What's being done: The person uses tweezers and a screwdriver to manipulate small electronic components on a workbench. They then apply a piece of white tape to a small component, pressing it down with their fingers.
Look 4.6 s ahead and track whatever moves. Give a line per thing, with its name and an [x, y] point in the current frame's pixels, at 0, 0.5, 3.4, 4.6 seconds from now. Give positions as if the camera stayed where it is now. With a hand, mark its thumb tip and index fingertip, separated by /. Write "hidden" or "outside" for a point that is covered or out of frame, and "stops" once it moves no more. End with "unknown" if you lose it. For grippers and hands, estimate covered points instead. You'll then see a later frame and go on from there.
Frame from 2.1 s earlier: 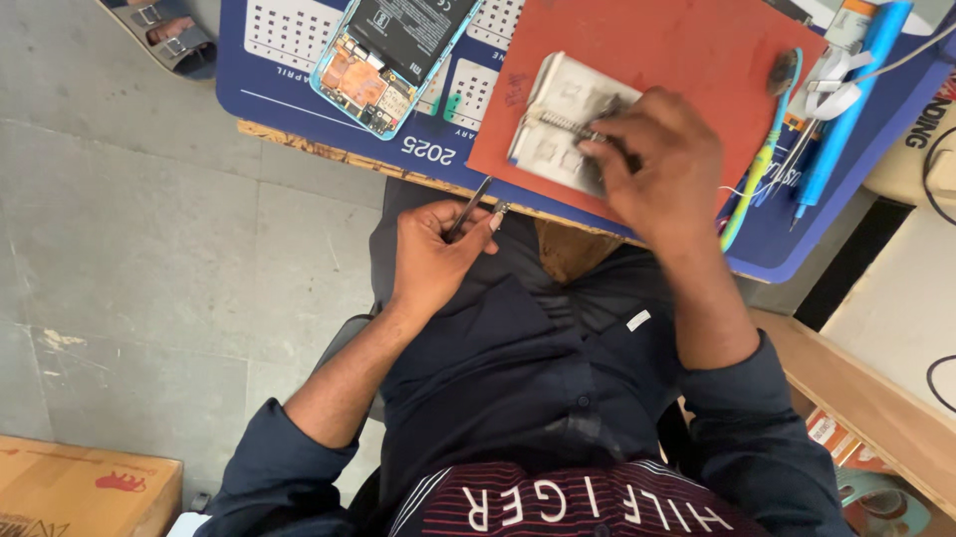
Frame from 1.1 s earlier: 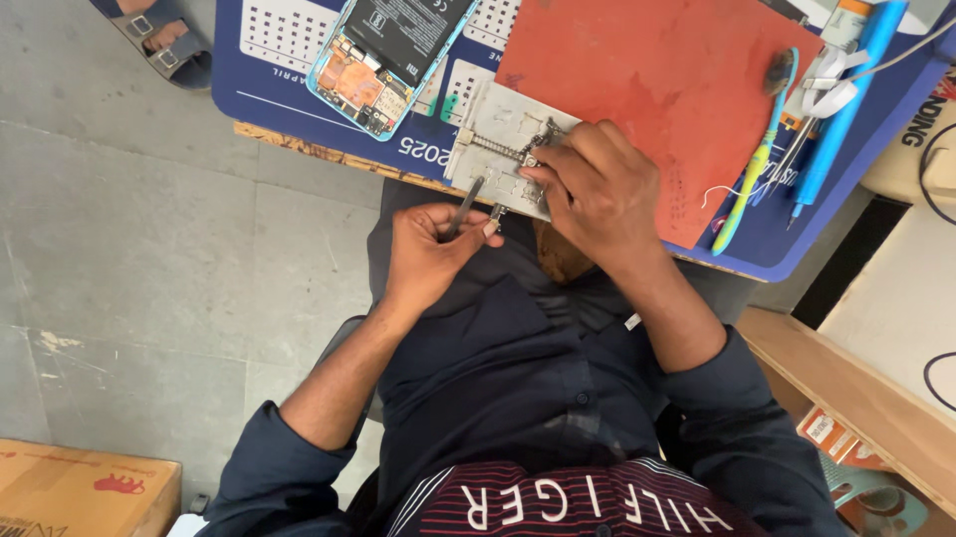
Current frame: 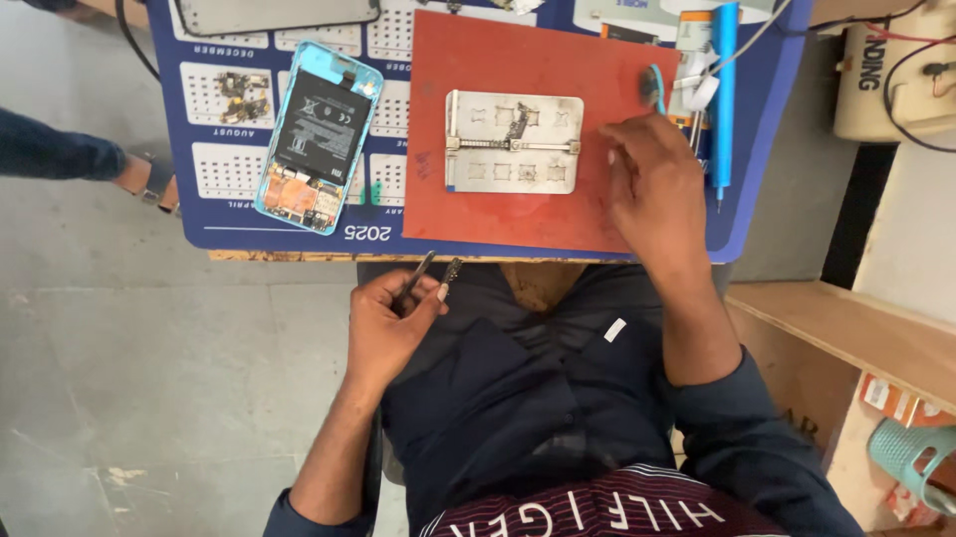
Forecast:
metal tweezers: [414, 280] [446, 219] [680, 220] hidden
small circuit board: [450, 276] [479, 228] [583, 320] [583, 320]
left hand: [442, 291]/[440, 290] [464, 232]/[452, 232] [619, 344]/[595, 290] [724, 407]/[725, 391]
right hand: [610, 156]/[600, 130] [687, 159]/[696, 139] outside outside

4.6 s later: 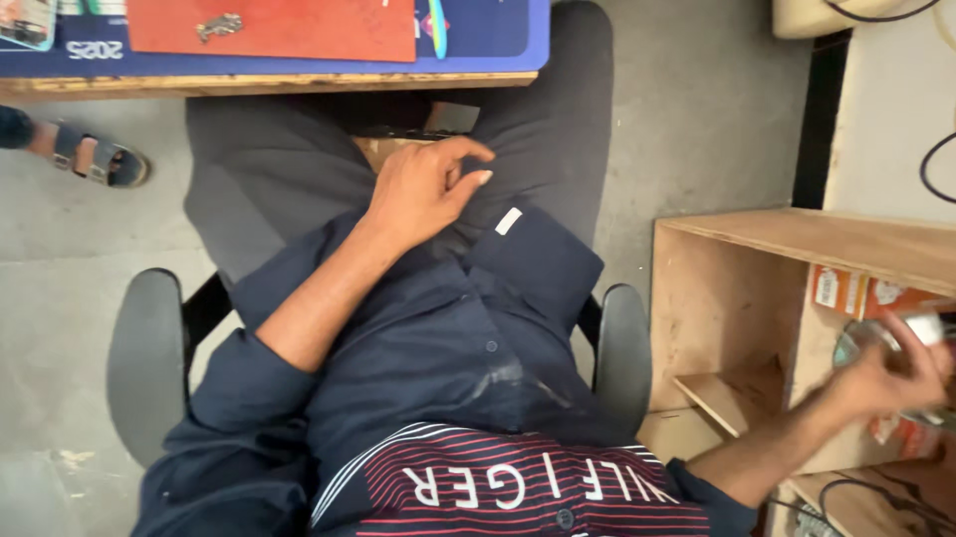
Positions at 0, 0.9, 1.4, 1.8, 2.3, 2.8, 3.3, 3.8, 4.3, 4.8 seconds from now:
white tape roll: [908, 331] [549, 151] [518, 163] [503, 168] [479, 223] [447, 244] [456, 255] [455, 249] [453, 250] [496, 234]
left hand: [478, 185]/[479, 167] [451, 408]/[494, 364] [458, 425]/[505, 382] [464, 404]/[496, 362] [441, 252]/[440, 215] [433, 254]/[434, 231] [453, 272]/[440, 244] [437, 254]/[433, 236] [400, 202]/[396, 198] [338, 179]/[337, 176]
right hand: [841, 303]/[857, 281] [578, 192]/[547, 184] [551, 191]/[523, 187] [542, 198]/[513, 190] [531, 219]/[549, 185] [490, 226]/[484, 217] [493, 236]/[477, 228] [481, 252]/[484, 229] [476, 252]/[472, 192] [487, 227]/[480, 218]

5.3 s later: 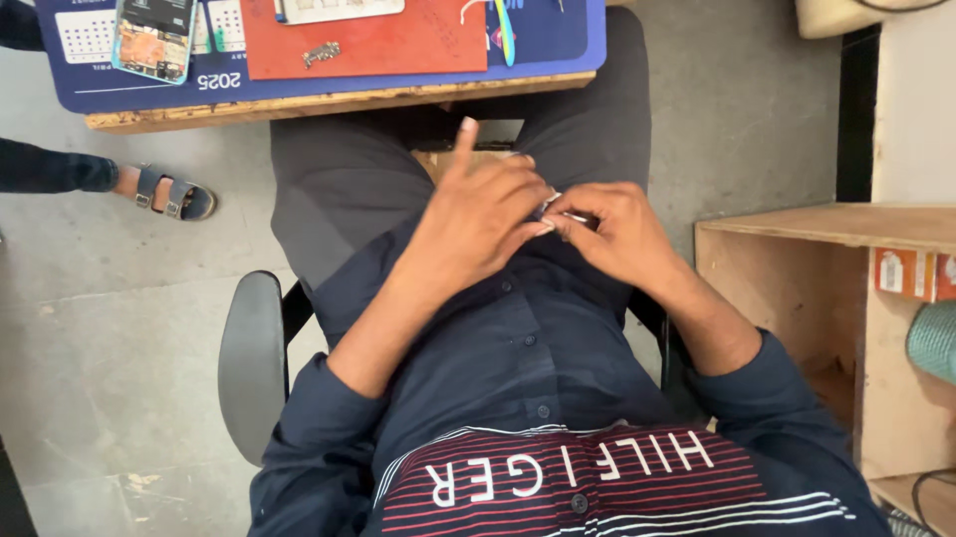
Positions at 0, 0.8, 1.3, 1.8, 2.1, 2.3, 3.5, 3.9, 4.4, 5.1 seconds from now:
white tape roll: [571, 213] [514, 109] outside outside stops
small piece of white-backed tape: hidden [474, 187] [311, 61] [269, 29] [281, 45] [294, 46] stops
left hand: [540, 228]/[539, 190] [468, 186]/[471, 178] [303, 61]/[308, 62] [275, 50]/[258, 26] [280, 60]/[270, 53] [296, 60]/[288, 51] [293, 57]/[295, 48] [297, 65]/[295, 53] [289, 52]/[283, 36] [285, 65]/[290, 62]
right hand: [555, 218]/[555, 215] [506, 189]/[499, 174] outside [281, 22]/outside [287, 51]/[280, 37] [296, 35]/[294, 37] [303, 40]/[287, 23] [297, 48]/[288, 22] [301, 43]/[293, 23] [300, 41]/outside

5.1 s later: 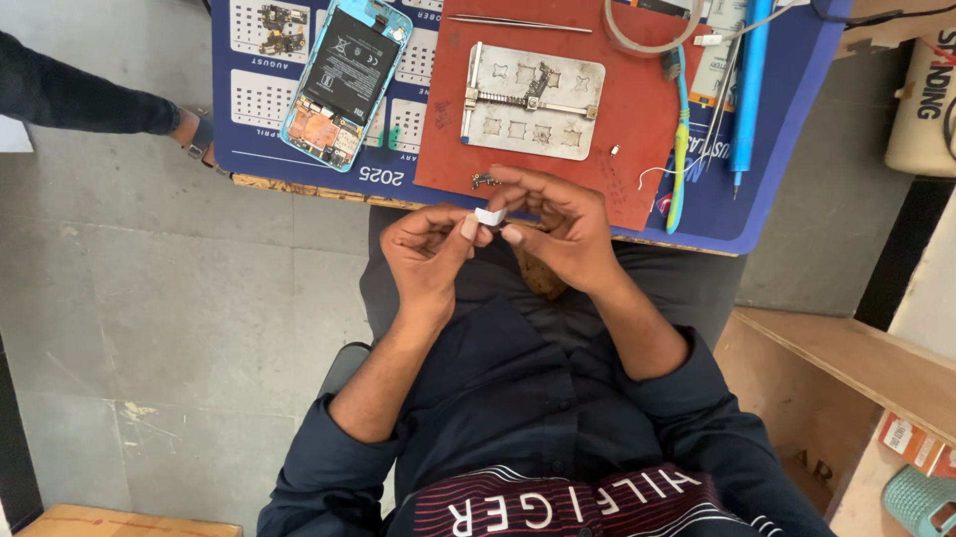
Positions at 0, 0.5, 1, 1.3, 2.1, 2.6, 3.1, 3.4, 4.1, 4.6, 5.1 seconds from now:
small circuit board: [487, 179] [487, 179] [494, 182] [495, 185] [510, 205] [505, 203] [495, 209] [501, 206] [507, 214] [499, 211] [484, 205]
small piece of white-backed tape: [488, 216] [496, 231] [551, 207] [540, 227] [530, 210] [518, 207] [511, 213] [511, 211] [519, 215] [511, 213] [511, 201]
left hand: [470, 221]/[474, 215] [493, 227]/[497, 222] [483, 193]/[479, 177] [487, 197]/[484, 187] [515, 216]/[509, 203] [496, 203]/[499, 196] [492, 202]/[491, 205] [493, 207]/[494, 205] [497, 211]/[497, 206] [494, 217]/[498, 208] [475, 209]/[477, 205]
right hand: [506, 231]/[499, 174] [503, 239]/[496, 221] [556, 185]/[554, 172] [519, 204]/[518, 203] [518, 210]/[521, 207] [516, 210]/[510, 204] [504, 220]/[503, 211] [510, 218]/[512, 213] [510, 218]/[515, 212] [516, 213]/[513, 210] [528, 201]/[530, 197]

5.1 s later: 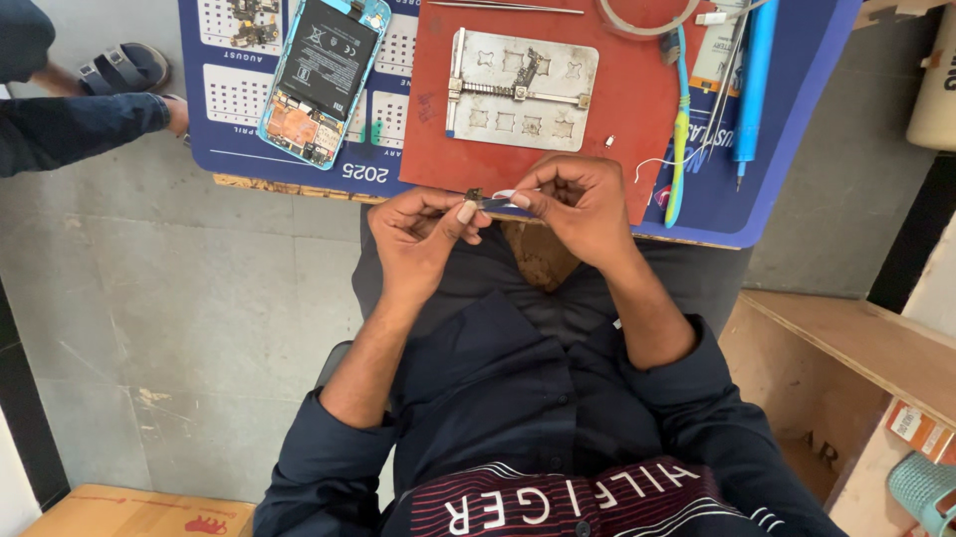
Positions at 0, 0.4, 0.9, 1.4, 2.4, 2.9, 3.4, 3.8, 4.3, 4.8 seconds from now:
small circuit board: [472, 200] [465, 212] [460, 189] [469, 188] [491, 194] [482, 194] [477, 193] [461, 184] [499, 219] [500, 214]
small piece of white-backed tape: [500, 195] [494, 202] [503, 182] [507, 213] [521, 208] [512, 218] [504, 223] [494, 209] [506, 219] [501, 214]
left hand: [463, 205]/[465, 200] [460, 206]/[459, 208] [456, 190]/[460, 189] [463, 193]/[464, 182] [509, 231]/[498, 209] [490, 218]/[487, 207] [485, 217]/[482, 207] [469, 212]/[466, 204] [482, 240]/[478, 230] [489, 215]/[485, 206]
right hand: [517, 194]/[520, 191] [508, 200]/[507, 187] [528, 167]/[522, 154] [517, 173]/[519, 156] [554, 161]/[552, 158] [497, 234]/[503, 210] [499, 224]/[497, 205] [513, 209]/[522, 203] stops

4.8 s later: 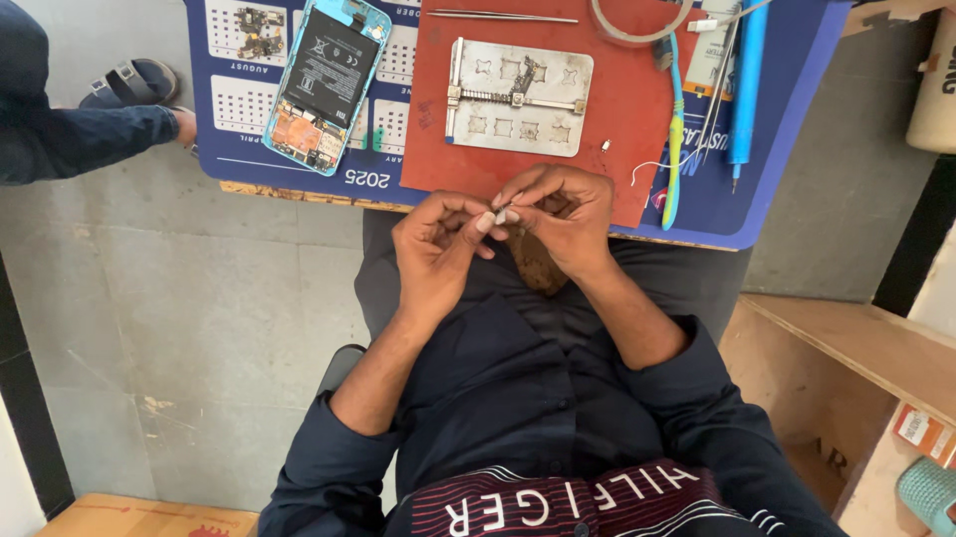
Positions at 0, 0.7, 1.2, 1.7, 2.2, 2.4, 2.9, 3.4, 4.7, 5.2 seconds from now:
small circuit board: [500, 216] [503, 201] [501, 199] [486, 194] [495, 197] [490, 200] [484, 201] [485, 206] [497, 214] [504, 209]
small piece of white-backed tape: [502, 216] [500, 208] [495, 210] [486, 196] [492, 201] [488, 204] [486, 208] [485, 212] [493, 219] [499, 215]
left hand: [489, 217]/[486, 208] [488, 212]/[481, 202] [485, 212]/[480, 192] [479, 208]/[476, 193] [493, 214]/[489, 203] [480, 204]/[482, 203] [469, 200]/[471, 204] [469, 203]/[477, 209] [478, 209]/[486, 210] [494, 215]/[483, 205]
right hand: [509, 209]/[521, 204] [513, 202]/[525, 201] [511, 200]/[520, 197] [500, 207]/[503, 201] [501, 206]/[504, 202] [499, 212]/[501, 205] [504, 209]/[509, 211] [496, 208]/[503, 204] [506, 221]/[512, 217] [508, 217]/[513, 213]

